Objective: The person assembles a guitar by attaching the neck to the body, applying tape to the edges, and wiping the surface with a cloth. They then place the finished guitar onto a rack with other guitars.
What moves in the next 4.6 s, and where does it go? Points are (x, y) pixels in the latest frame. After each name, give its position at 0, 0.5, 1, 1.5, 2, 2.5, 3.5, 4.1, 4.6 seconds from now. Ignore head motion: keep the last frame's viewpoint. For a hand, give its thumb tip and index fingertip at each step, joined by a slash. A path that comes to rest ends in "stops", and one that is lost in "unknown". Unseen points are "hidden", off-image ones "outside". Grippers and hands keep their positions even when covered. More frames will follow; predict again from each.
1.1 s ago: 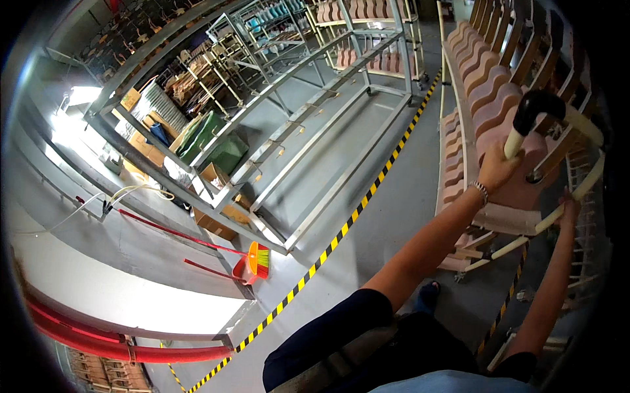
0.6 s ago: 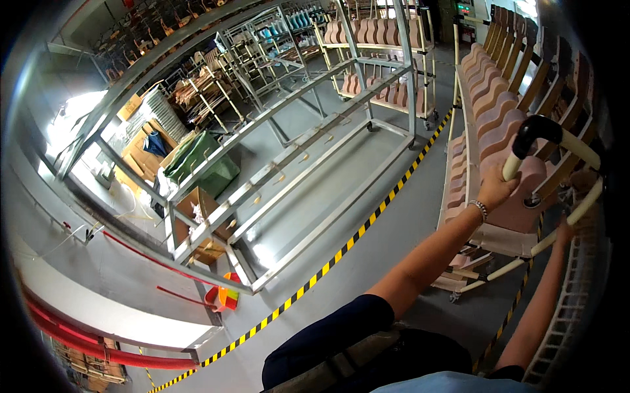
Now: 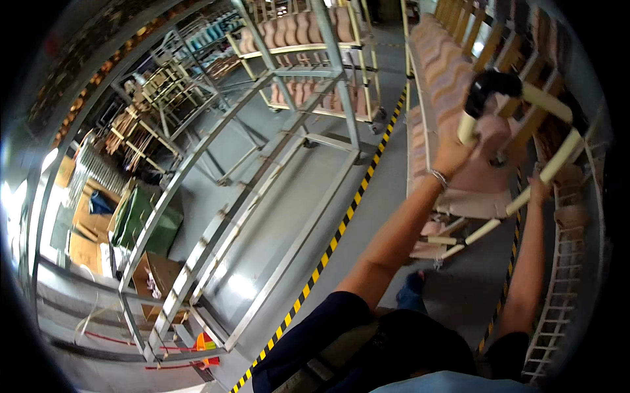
cream tube-frame cart loaded with unfinished guitars: (468, 123) (460, 67) (431, 33) (435, 28) (428, 20) (403, 8) (385, 2) (368, 2) (367, 1)
left hand: (477, 136)/(470, 133) (443, 51)/(440, 58) (412, 21)/(409, 25) (431, 15)/(429, 18) (455, 15)/(454, 15) (442, 5)/(440, 4) outside outside outside
right hand: (535, 169)/(540, 172) (500, 86)/(504, 94) (467, 45)/(469, 52) (472, 34)/(478, 42) (474, 26)/(477, 29) (452, 15)/(454, 17) (400, 5)/(398, 5) (378, 6)/(377, 6) (375, 4)/(373, 4)

